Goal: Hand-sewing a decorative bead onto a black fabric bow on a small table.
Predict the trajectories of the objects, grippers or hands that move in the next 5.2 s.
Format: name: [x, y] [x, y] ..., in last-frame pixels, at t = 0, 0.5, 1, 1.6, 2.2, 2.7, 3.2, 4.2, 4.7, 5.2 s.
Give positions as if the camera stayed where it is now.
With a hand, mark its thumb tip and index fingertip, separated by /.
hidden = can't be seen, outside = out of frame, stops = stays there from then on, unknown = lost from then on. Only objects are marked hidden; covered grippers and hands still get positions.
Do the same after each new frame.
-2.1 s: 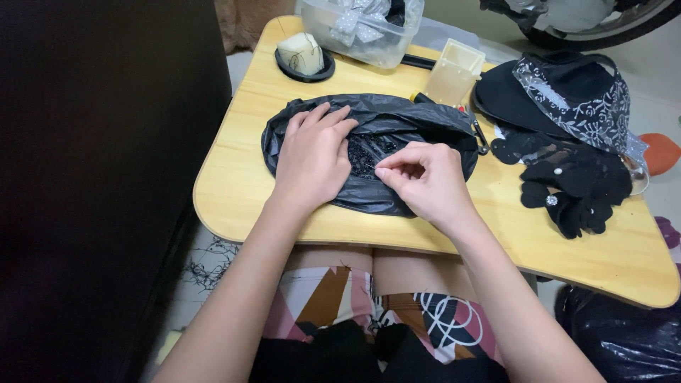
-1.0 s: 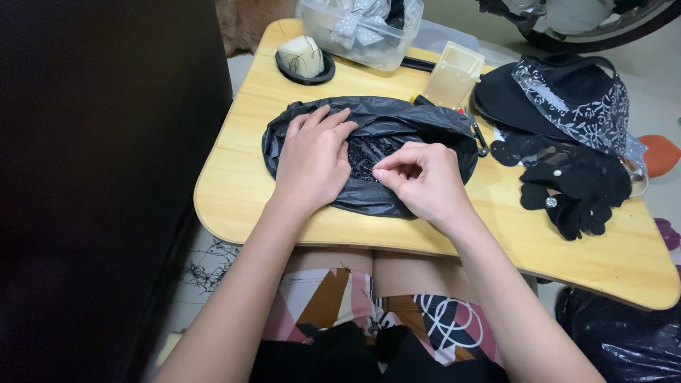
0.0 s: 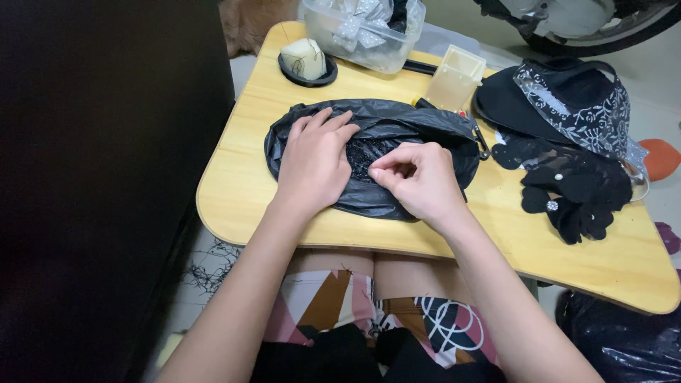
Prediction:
black fabric bow with rhinestone center: [461, 176] [461, 176] [461, 176] [461, 176] [461, 176] [461, 176] [461, 176] [461, 176] [461, 176] [339, 181]
threaded sewing needle: [364, 168] [363, 167] [360, 167] [367, 159] [366, 164] hidden hidden [390, 111] [465, 123] [469, 117]
left hand: [340, 144]/[357, 130] [338, 144]/[356, 130] [338, 143]/[357, 130] [339, 144]/[356, 130] [339, 145]/[356, 131] [341, 145]/[356, 131] [339, 146]/[355, 131] [403, 112]/[405, 112] [414, 164]/[418, 165] [378, 129]/[377, 145]
right hand: [379, 176]/[373, 169] [378, 174]/[372, 167] [377, 174]/[371, 164] [378, 164]/[367, 157] [376, 169]/[365, 163] [369, 170]/[356, 161] [370, 169]/[354, 155] [414, 112]/[417, 122] [496, 97]/[473, 105] [470, 116]/[470, 111]

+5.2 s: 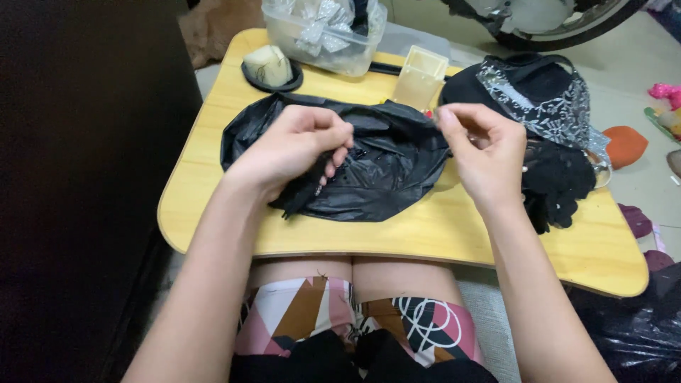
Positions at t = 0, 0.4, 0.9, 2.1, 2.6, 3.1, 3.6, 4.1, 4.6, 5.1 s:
black fabric bow with rhinestone center: [306, 186] [330, 184] [357, 183] [348, 119] [355, 119] [356, 116] [364, 119] [362, 124] [361, 123] [282, 111]
left hand: [347, 131]/[347, 147] [363, 144]/[365, 161] [362, 151]/[369, 161] [338, 135]/[339, 147] [338, 142]/[342, 143] [341, 139]/[349, 139] [346, 141]/[356, 143] [370, 165]/[368, 158] [370, 156]/[369, 159] [291, 144]/[289, 148]
right hand: [439, 114]/[438, 109] [366, 126]/[351, 145] [375, 160]/[375, 169] [363, 161]/[352, 155] [382, 147]/[382, 117] [382, 145]/[379, 141] [378, 152]/[386, 145] [381, 155]/[387, 144] [385, 151]/[389, 139] [392, 146]/[384, 143]

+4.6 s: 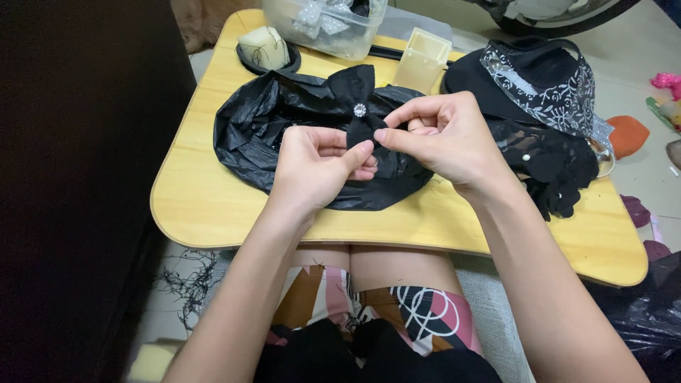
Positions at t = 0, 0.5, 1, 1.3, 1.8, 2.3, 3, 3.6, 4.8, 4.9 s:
black fabric bow with rhinestone center: [359, 110] [277, 97] [200, 89] [241, 88] [286, 100] [288, 101] [296, 100] [303, 99] [301, 100] [309, 103]
left hand: [368, 146]/[366, 148] [286, 132]/[284, 136] [218, 121]/[223, 131] [260, 121]/[261, 126] [313, 125]/[313, 127] [315, 126]/[316, 125] [316, 126]/[315, 124] [320, 129]/[321, 125] [319, 132]/[320, 128] [330, 136]/[330, 131]
right hand: [384, 140]/[388, 128] [390, 135]/[382, 131] [415, 101]/[417, 103] [413, 88]/[415, 100] [329, 133]/[324, 140] [329, 134]/[322, 141] [332, 137]/[324, 142] [335, 135]/[324, 145] [327, 140]/[328, 144] [333, 133]/[336, 145]

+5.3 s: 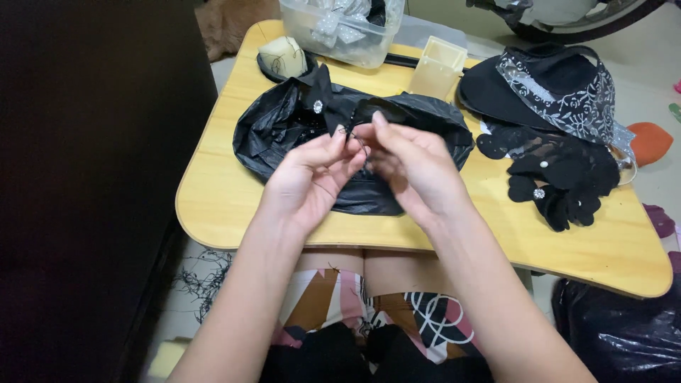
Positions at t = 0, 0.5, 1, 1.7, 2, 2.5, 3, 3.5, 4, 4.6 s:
black fabric bow with rhinestone center: [325, 106] [335, 110] [300, 106] [320, 110] [319, 111] [353, 119] [380, 132] [388, 152] [384, 151] [373, 146]
threaded sewing needle: hidden hidden hidden [334, 150] [330, 155] [367, 133] [387, 129] [395, 130] [397, 130] [392, 136]
left hand: [339, 134]/[348, 134] [347, 138]/[352, 145] [310, 139]/[305, 155] [320, 140]/[329, 147] [320, 144]/[325, 150] [330, 133]/[320, 133] [347, 119]/[341, 114] [331, 103]/[393, 139] [388, 147]/[398, 146] [386, 148]/[387, 145]
right hand: [375, 116]/[361, 127] [442, 93]/[445, 98] [496, 70]/[476, 90] [327, 153]/[330, 133] [329, 160]/[334, 155] [370, 126]/[373, 132] [395, 123]/[394, 129] [398, 130]/[395, 135] [399, 132]/[398, 134] [394, 137]/[397, 139]

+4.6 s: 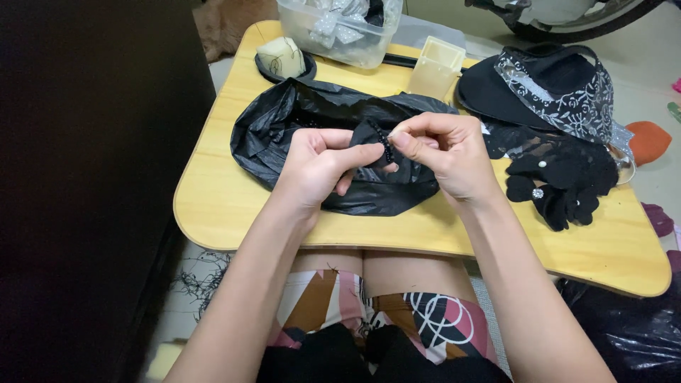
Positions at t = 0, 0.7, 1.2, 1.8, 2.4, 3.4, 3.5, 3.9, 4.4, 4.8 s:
black fabric bow with rhinestone center: [369, 147] [368, 146] [371, 147] [376, 149] [377, 149] [386, 155] [386, 155] [385, 152] [372, 148] [350, 147]
left hand: [383, 149]/[384, 145] [376, 147]/[379, 147] [385, 148]/[384, 150] [390, 158]/[388, 157] [392, 156]/[388, 157] [399, 158]/[396, 154] [398, 159]/[395, 155] [400, 159]/[398, 153] [388, 156]/[383, 156] [360, 157]/[359, 155]
right hand: [391, 138]/[393, 139] [402, 129]/[398, 129] [393, 135]/[397, 140] [393, 138]/[398, 144] [395, 140]/[398, 146] [397, 142]/[406, 150] [396, 144]/[406, 151] [399, 148]/[401, 152] [397, 141]/[398, 131] [383, 122]/[383, 130]

